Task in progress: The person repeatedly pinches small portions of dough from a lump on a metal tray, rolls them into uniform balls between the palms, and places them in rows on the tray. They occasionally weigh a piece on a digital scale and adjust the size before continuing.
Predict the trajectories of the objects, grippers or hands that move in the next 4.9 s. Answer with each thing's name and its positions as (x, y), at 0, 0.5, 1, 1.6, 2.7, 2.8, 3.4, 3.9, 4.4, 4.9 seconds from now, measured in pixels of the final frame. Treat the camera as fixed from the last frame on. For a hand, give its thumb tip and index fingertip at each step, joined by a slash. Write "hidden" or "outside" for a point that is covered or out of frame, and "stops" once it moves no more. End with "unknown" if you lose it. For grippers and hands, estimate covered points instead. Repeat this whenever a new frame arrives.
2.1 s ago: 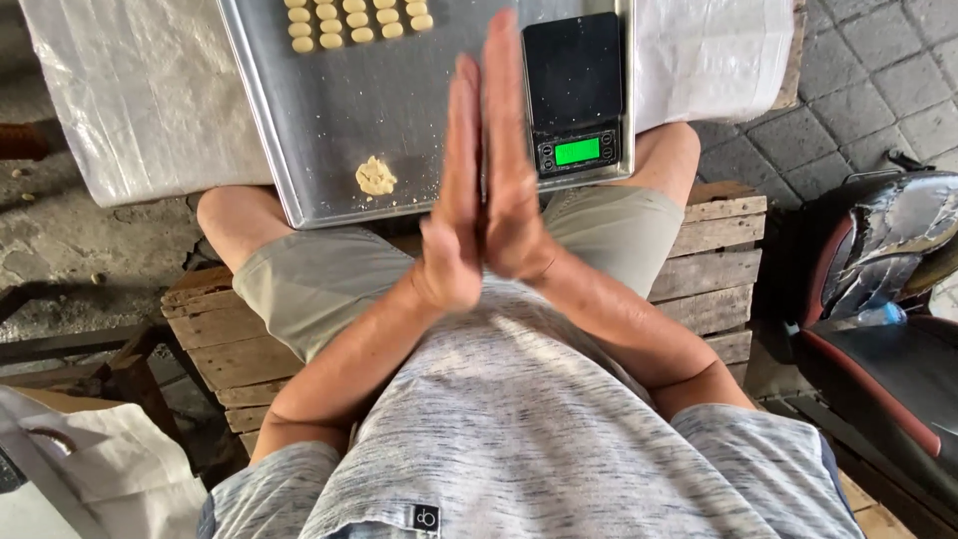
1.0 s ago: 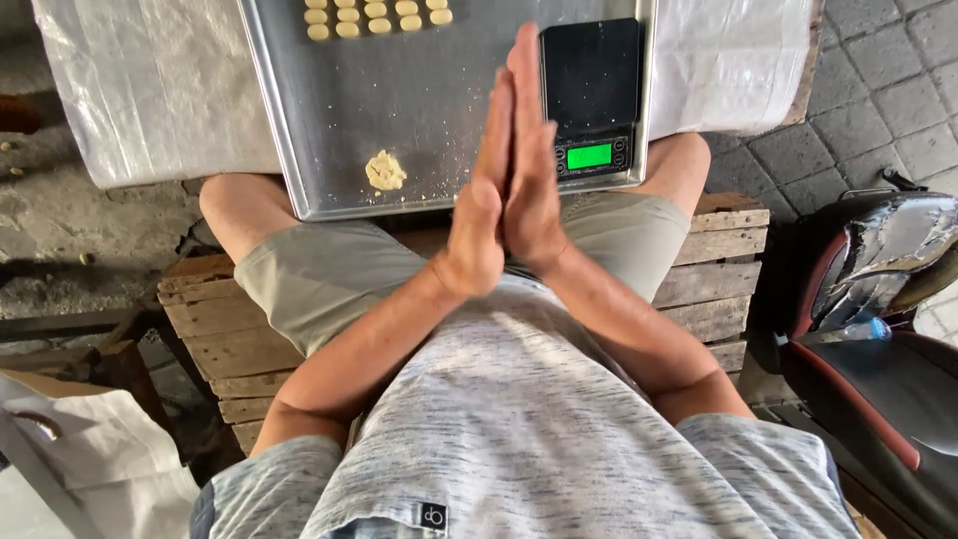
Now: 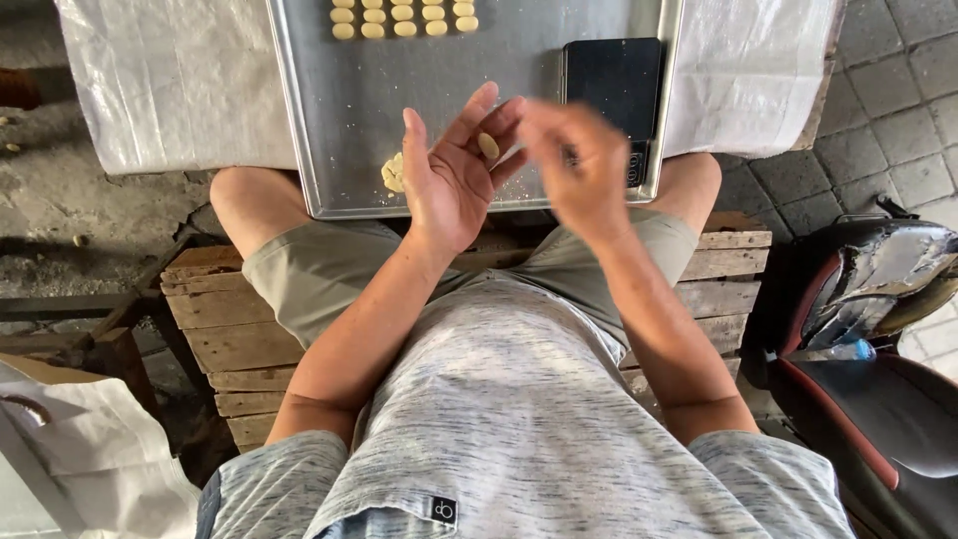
smooth oval dough ball: (488, 145) (465, 90) outside outside stops
small irregular dough piece: hidden hidden hidden hidden hidden hidden hidden hidden (567, 137) (596, 128)
left hand: (408, 116)/(494, 92) (403, 132)/(427, 92) (338, 219)/(319, 187) (316, 219)/(294, 189) (318, 220)/(298, 190) (318, 220)/(298, 191) (382, 188)/(370, 163) (398, 184)/(393, 180) (400, 180)/(398, 175) (400, 181)/(399, 167)
right hand: (528, 126)/(525, 127) (486, 83)/(484, 81) (526, 21)/(524, 7) outside outside outside (406, 175)/(395, 159) (405, 179)/(414, 182) (566, 136)/(570, 135) (656, 115)/(650, 105)

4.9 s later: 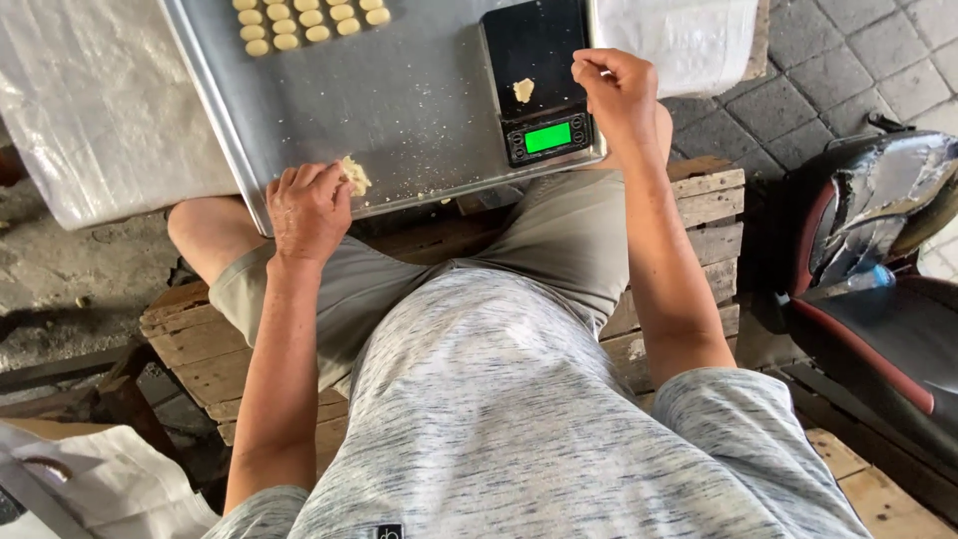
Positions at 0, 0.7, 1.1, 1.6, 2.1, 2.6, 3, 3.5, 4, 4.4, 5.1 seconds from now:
crumbly dough lump: (352, 177) (352, 178) (366, 183) (369, 189) (380, 194) (345, 183) (355, 186) stops
left hand: (344, 183)/(341, 169) (346, 182)/(339, 167) (359, 192)/(352, 172) (366, 197)/(358, 176) (388, 202)/(380, 180) (351, 189)/(339, 170) (363, 196)/(353, 176) (365, 196)/(356, 176) (358, 191)/(354, 172) stops
right hand: (578, 65)/(572, 57) (592, 73)/(587, 68) (415, 191)/(407, 183) (382, 200)/(386, 195) (401, 197)/(403, 200) (470, 155)/(465, 153) (526, 102)/(526, 97) (529, 89)/(530, 86) (555, 64)/(549, 61) (665, 92)/(665, 84) (663, 102)/(658, 95)

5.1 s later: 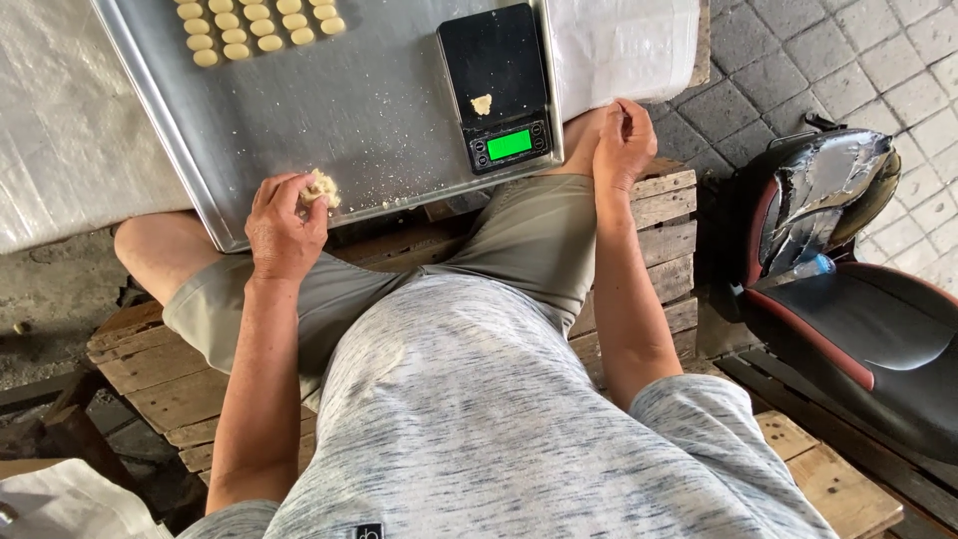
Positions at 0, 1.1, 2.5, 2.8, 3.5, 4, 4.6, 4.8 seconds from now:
left hand: (319, 199)/(310, 180) (325, 193)/(315, 173) (331, 191)/(319, 185) (335, 195)/(326, 187) (339, 196)/(329, 186) (331, 195)/(324, 182) (318, 192)/(313, 178) (319, 191)/(314, 178)
right hand: (617, 107)/(613, 101) (402, 158)/(398, 147) (483, 116)/(486, 121) (485, 106)/(495, 91) (507, 89)/(508, 102) (549, 69)/(544, 65) (527, 69)/(520, 64) (520, 74)/(517, 65)

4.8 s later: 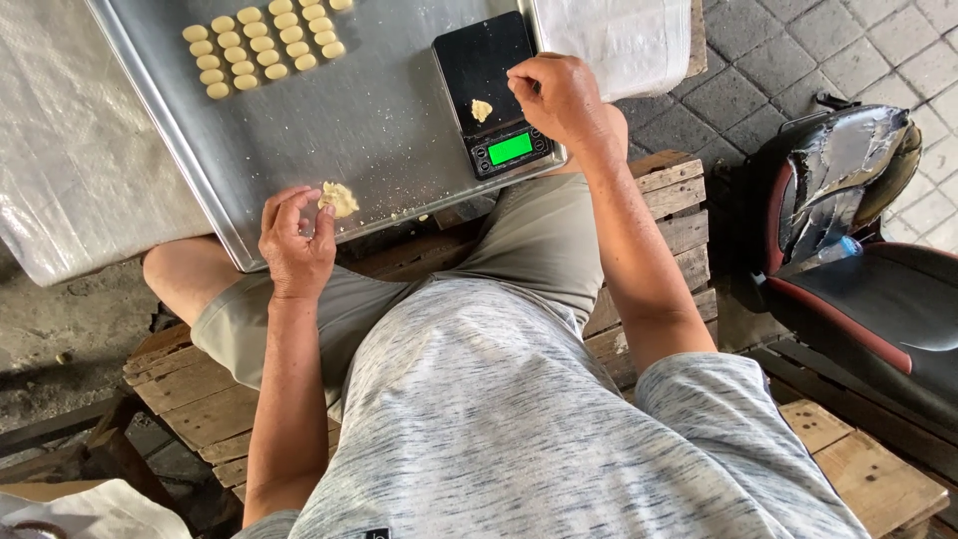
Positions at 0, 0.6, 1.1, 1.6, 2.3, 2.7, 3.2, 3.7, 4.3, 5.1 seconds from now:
small irregular dough piece: (481, 111) (458, 133) (444, 185) (415, 194) (384, 197) (397, 193) (398, 190) (394, 195) (396, 199) (398, 212)
left hand: (325, 209)/(320, 197) (395, 193)/(384, 173) (426, 185)/(424, 177) (408, 198)/(404, 184) (393, 195)/(389, 188) (394, 192)/(390, 184) (395, 186)/(394, 182) (393, 196)/(398, 185) (392, 202)/(401, 185) (388, 203)/(394, 199)
right hand: (511, 81)/(507, 73) (461, 141)/(466, 143) (443, 192)/(443, 187) (419, 197)/(417, 187) (394, 210)/(387, 187) (408, 198)/(409, 199) (393, 202)/(408, 192) (398, 190)/(403, 188) (401, 202)/(404, 198) (407, 221)/(414, 208)

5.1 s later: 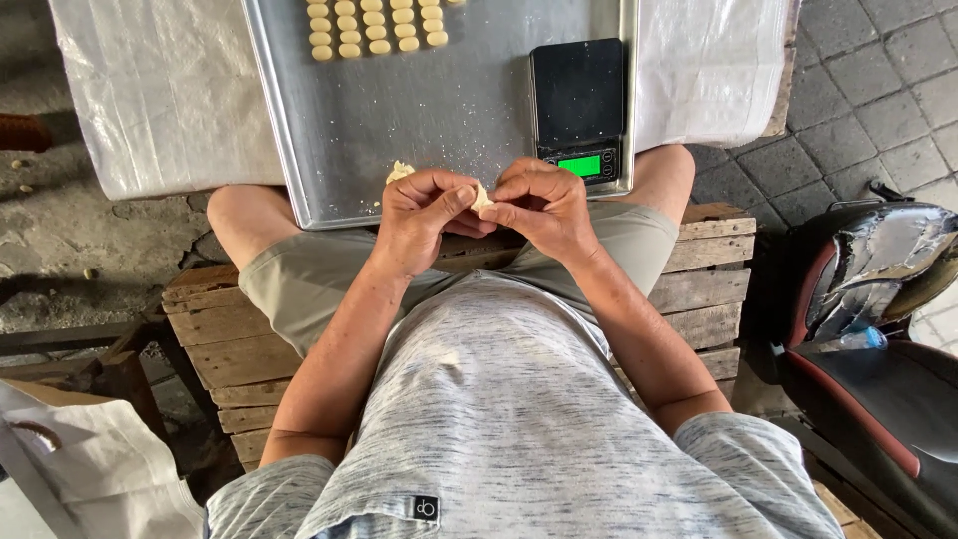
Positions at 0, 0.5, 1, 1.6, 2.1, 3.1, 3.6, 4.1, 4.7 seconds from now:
right hand: (482, 209)/(492, 197) (477, 196)/(480, 185) (494, 181)/(492, 190) (491, 179)/(485, 205) (481, 190)/(481, 184) (490, 179)/(493, 197) (485, 199)/(486, 187) (471, 206)/(477, 188) (483, 217)/(488, 207)

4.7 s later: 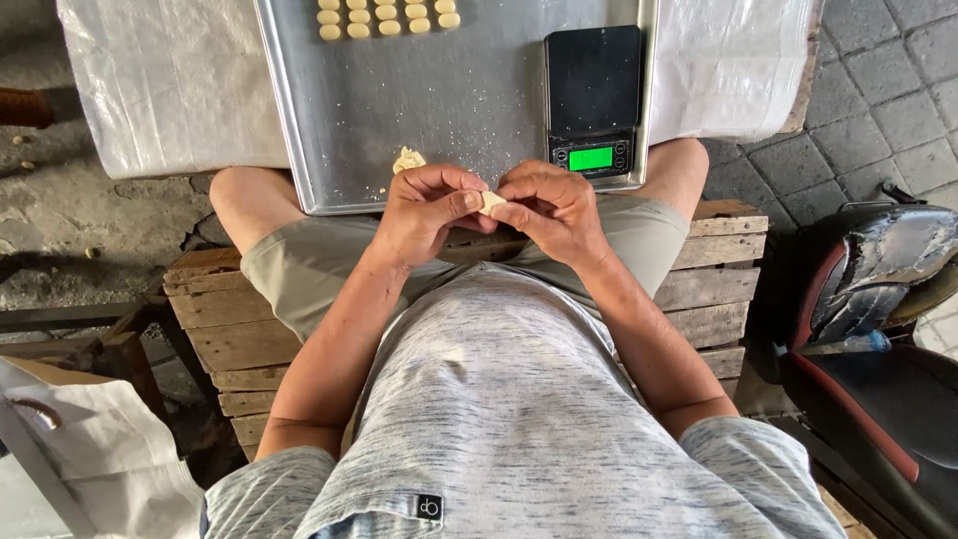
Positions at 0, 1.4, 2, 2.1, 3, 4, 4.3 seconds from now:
small irregular dough piece: (491, 202) (492, 199) hidden hidden (486, 189) (462, 198) (432, 178)
left hand: (482, 194)/(482, 189) (493, 204)/(496, 181) (493, 196)/(491, 171) (489, 193)/(489, 176) (483, 194)/(484, 179) (461, 194)/(463, 193) (432, 183)/(429, 161)
right hand: (491, 208)/(497, 198) (504, 189)/(498, 218) (496, 174)/(499, 216) (494, 178)/(496, 218) (484, 198)/(489, 181) (663, 282)/(661, 284) (807, 417)/(808, 406)

